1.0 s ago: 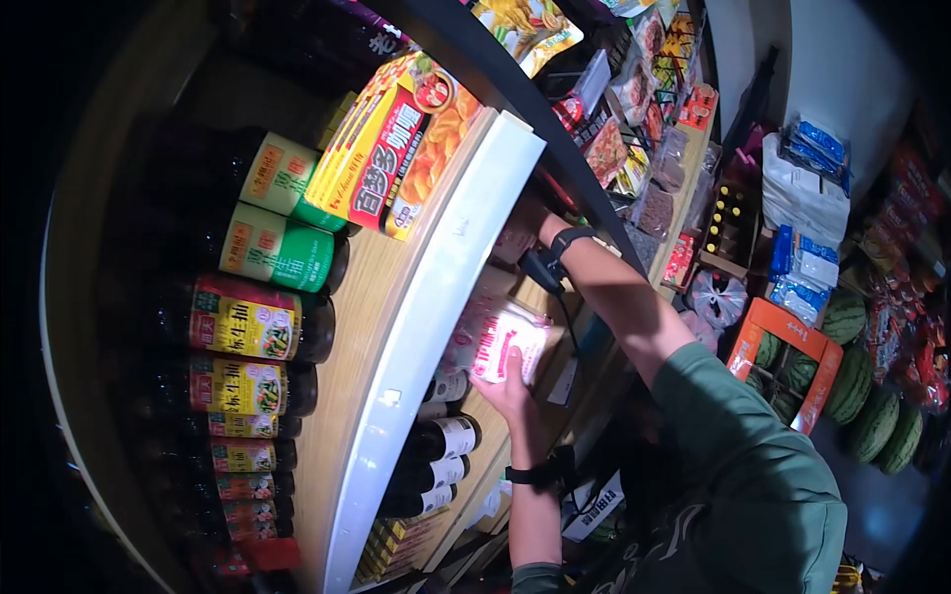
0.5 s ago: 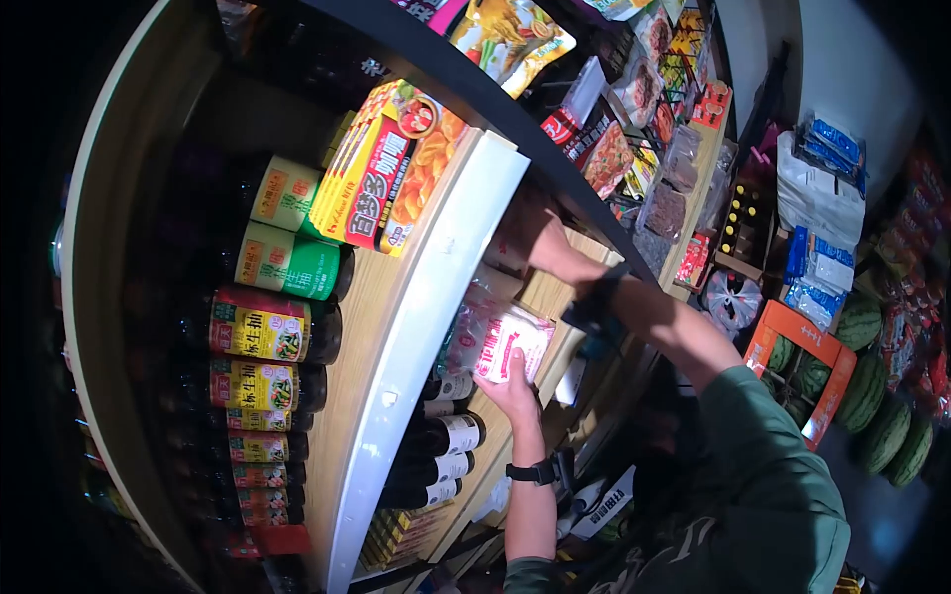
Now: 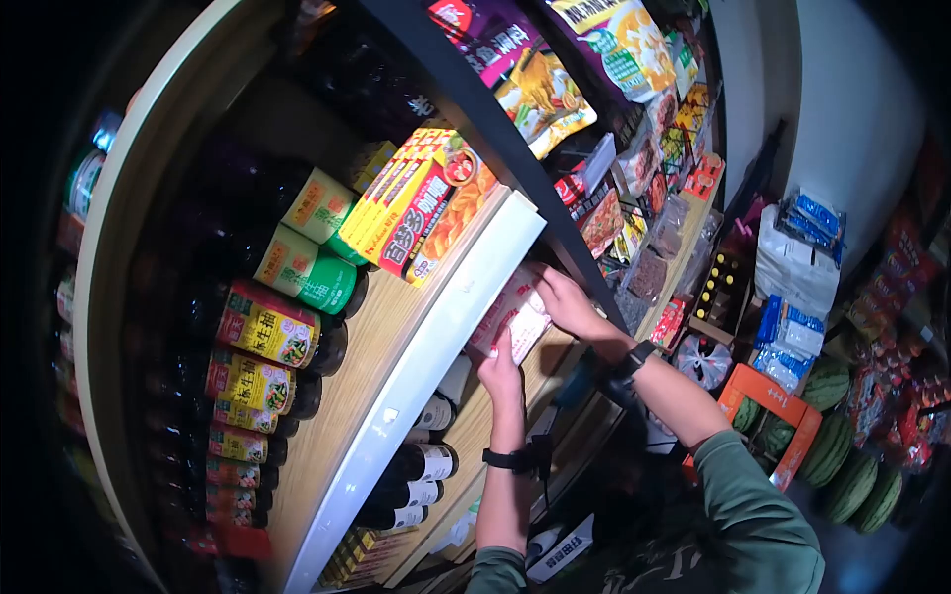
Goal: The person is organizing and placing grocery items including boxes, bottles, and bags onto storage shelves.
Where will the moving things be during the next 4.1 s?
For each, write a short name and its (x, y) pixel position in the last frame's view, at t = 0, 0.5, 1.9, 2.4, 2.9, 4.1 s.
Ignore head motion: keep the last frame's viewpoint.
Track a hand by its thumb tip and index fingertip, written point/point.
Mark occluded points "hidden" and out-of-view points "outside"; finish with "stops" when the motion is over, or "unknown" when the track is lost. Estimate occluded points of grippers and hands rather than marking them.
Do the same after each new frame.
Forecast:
white bag with pink print: (508, 316) (510, 330) (487, 357) (496, 347) (488, 364) (483, 356)
left hand: (503, 332)/(503, 329) (494, 347)/(461, 344) (516, 362)/(492, 356) (530, 351)/(486, 341) (523, 357)/(493, 343) (586, 467)/(582, 449)
right hand: (540, 289)/(538, 272) (558, 357)/(548, 328) (525, 362)/(517, 324) (535, 336)/(530, 311) (533, 330)/(529, 303) (688, 412)/(692, 412)

